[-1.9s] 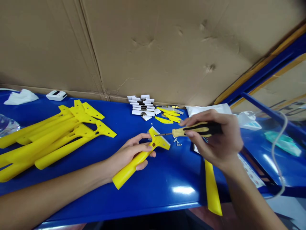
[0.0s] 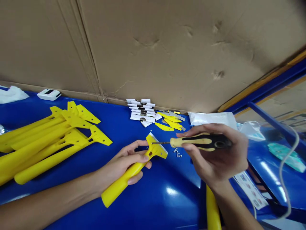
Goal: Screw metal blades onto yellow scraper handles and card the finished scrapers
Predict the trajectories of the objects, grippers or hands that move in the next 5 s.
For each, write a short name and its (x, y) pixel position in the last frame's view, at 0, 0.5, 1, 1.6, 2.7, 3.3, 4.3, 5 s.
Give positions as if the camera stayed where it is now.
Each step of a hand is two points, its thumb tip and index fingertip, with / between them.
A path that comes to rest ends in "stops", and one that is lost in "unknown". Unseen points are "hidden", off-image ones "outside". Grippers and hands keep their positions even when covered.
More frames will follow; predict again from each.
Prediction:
black and yellow screwdriver: (194, 142) (184, 141) (191, 140) (190, 141) (189, 142) (187, 144) (193, 141) (223, 134)
left hand: (151, 154)/(152, 145) (150, 154)/(151, 143) (151, 157)/(150, 144) (150, 156)/(150, 145) (153, 159)/(150, 146) (152, 159)/(149, 146) (155, 162)/(150, 147) (150, 160)/(145, 137)
right hand: (182, 145)/(208, 126) (172, 150)/(200, 126) (176, 147)/(206, 124) (179, 153)/(204, 124) (175, 153)/(201, 125) (172, 154)/(196, 136) (168, 147)/(200, 130) (221, 120)/(220, 119)

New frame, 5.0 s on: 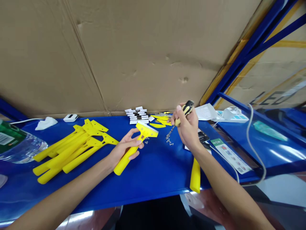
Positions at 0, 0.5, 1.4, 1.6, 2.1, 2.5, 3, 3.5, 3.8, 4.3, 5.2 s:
black and yellow screwdriver: (181, 116) (167, 128) (173, 118) (170, 120) (141, 104) (138, 105) (133, 106) (139, 100) (157, 133) (157, 135) (170, 129)
yellow scraper with blade: (133, 149) (134, 155) (122, 138) (123, 137) (120, 131) (120, 131) (118, 131) (111, 127) (115, 133) (120, 139) (136, 117)
black and white packaging card: hidden hidden hidden hidden hidden hidden hidden (128, 98) (139, 114) (137, 124) (139, 131)
left hand: (142, 142)/(140, 130) (141, 148)/(144, 136) (129, 131)/(128, 120) (129, 128)/(128, 119) (122, 122)/(119, 118) (120, 122)/(118, 117) (119, 122)/(117, 116) (109, 117)/(113, 113) (117, 116)/(123, 117) (132, 125)/(125, 128) (139, 101)/(137, 97)
right hand: (174, 108)/(179, 108) (154, 136)/(157, 135) (164, 119)/(166, 119) (163, 121)/(164, 120) (136, 107)/(142, 107) (136, 109)/(137, 108) (135, 112)/(132, 109) (139, 102)/(133, 96) (151, 124)/(144, 124) (151, 134)/(147, 132) (156, 131)/(162, 133)

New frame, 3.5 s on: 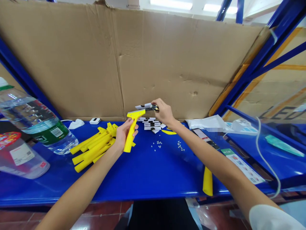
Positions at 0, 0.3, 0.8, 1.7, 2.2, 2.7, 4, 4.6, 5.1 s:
black and yellow screwdriver: (156, 109) (173, 137) (173, 138) (185, 133) (193, 128) (199, 124) (228, 107) (199, 141) (183, 121)
yellow scraper with blade: (131, 130) (134, 135) (140, 140) (159, 123) (174, 143) (178, 141) (205, 148) (199, 171) (199, 172)
black and white packaging card: (145, 107) (155, 120) (154, 128) (158, 135) (167, 125) (170, 119) (208, 125) (202, 152) (201, 152)
left hand: (135, 120)/(136, 118) (139, 121)/(142, 122) (153, 129)/(145, 131) (162, 109)/(160, 106) (173, 121)/(170, 120) (171, 119)/(167, 119) (222, 150)/(209, 135) (214, 175)/(203, 173) (150, 118)/(152, 119)
right hand: (156, 110)/(151, 105) (168, 129)/(162, 128) (167, 137)/(165, 135) (173, 134)/(178, 136) (180, 128)/(184, 128) (190, 118)/(186, 120) (216, 114)/(218, 122) (198, 152)/(205, 148) (184, 125)/(181, 121)

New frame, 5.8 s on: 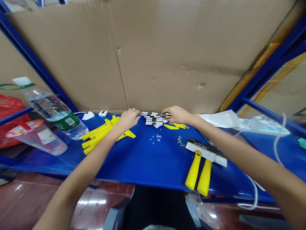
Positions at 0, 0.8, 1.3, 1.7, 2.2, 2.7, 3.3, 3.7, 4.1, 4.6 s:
black and yellow screwdriver: (168, 115) (172, 110) (178, 116) (176, 116) (176, 115) (174, 118) (180, 105) (171, 122) (173, 125) (188, 122)
yellow scraper handle: (102, 133) (105, 122) (156, 130) (156, 140) (156, 142) (155, 141) (154, 141) (152, 142) (150, 144) (148, 144)
metal scraper blade: hidden hidden hidden hidden hidden hidden (166, 104) (158, 124) (159, 127) (159, 127)
yellow plastic clamp plate: hidden hidden hidden hidden hidden hidden (169, 110) (163, 129) (163, 131) (174, 131)
left hand: (138, 117)/(138, 115) (115, 120)/(112, 107) (155, 119)/(157, 117) (160, 128)/(161, 127) (161, 131)/(162, 130) (160, 130)/(162, 129) (158, 129)/(160, 129) (158, 129)/(160, 128) (159, 126)/(159, 129) (157, 124)/(156, 130)
right hand: (165, 119)/(163, 116) (170, 116)/(170, 112) (177, 119)/(175, 116) (176, 120)/(175, 116) (177, 119)/(176, 116) (171, 123)/(174, 119) (171, 110)/(177, 113) (163, 129)/(170, 129) (165, 132)/(169, 133) (177, 131)/(178, 129)

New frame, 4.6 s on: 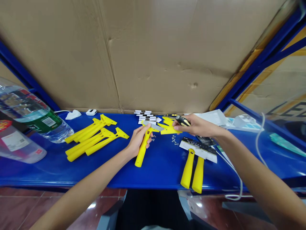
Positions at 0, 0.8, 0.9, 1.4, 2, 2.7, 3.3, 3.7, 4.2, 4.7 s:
black and yellow screwdriver: (184, 121) (165, 114) (166, 113) (169, 111) (163, 121) (164, 121) (165, 120) (167, 120) stops
yellow plastic clamp plate: (170, 130) (156, 117) (156, 116) (151, 118) (151, 128) (154, 129) (157, 130) (157, 129) (157, 128) (155, 125)
left hand: (152, 123)/(151, 130) (151, 123)/(152, 131) (152, 124)/(152, 132) (152, 124)/(151, 133) (146, 121)/(151, 131) (156, 127)/(156, 134) (157, 130)/(157, 136) (158, 129)/(157, 135) (156, 129)/(156, 134) (157, 128)/(155, 134)
right hand: (173, 130)/(173, 128) (154, 119)/(158, 119) (154, 118)/(160, 118) (154, 113)/(162, 114) (152, 128)/(156, 125) (155, 131)/(158, 127) (155, 130)/(159, 126) (158, 130)/(160, 128) (159, 130)/(161, 128) (157, 126)/(159, 124)

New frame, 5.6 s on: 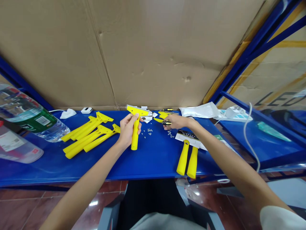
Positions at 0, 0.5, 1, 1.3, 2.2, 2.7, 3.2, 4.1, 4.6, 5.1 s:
black and yellow screwdriver: (167, 123) (155, 125) (153, 127) (154, 120) (154, 113) (154, 118) (157, 114) (153, 115) (154, 115) (157, 114)
yellow scraper handle: (136, 129) (137, 131) (136, 130) (136, 130) (138, 133) (136, 130) (138, 134) (141, 138) (142, 137) (147, 129)
metal scraper blade: (138, 109) hidden hidden hidden hidden hidden (151, 118) (156, 126) (156, 125) (159, 124)
yellow plastic clamp plate: (138, 112) (139, 114) (137, 113) (137, 115) (143, 117) (140, 113) (147, 119) (153, 125) (153, 123) (155, 122)
left hand: (140, 114)/(138, 121) (142, 115)/(140, 121) (140, 115)/(138, 120) (140, 116)/(138, 119) (147, 120)/(145, 123) (143, 115)/(141, 119) (148, 120)/(147, 124) (155, 125)/(152, 130) (154, 124)/(150, 125) (151, 130)/(157, 128)
right hand: (164, 130)/(165, 128) (151, 131)/(153, 130) (153, 130)/(151, 128) (150, 123)/(148, 121) (148, 120)/(148, 117) (152, 123)/(152, 123) (153, 118)/(155, 119) (148, 124)/(149, 119) (149, 124)/(156, 120) (151, 123)/(157, 119)

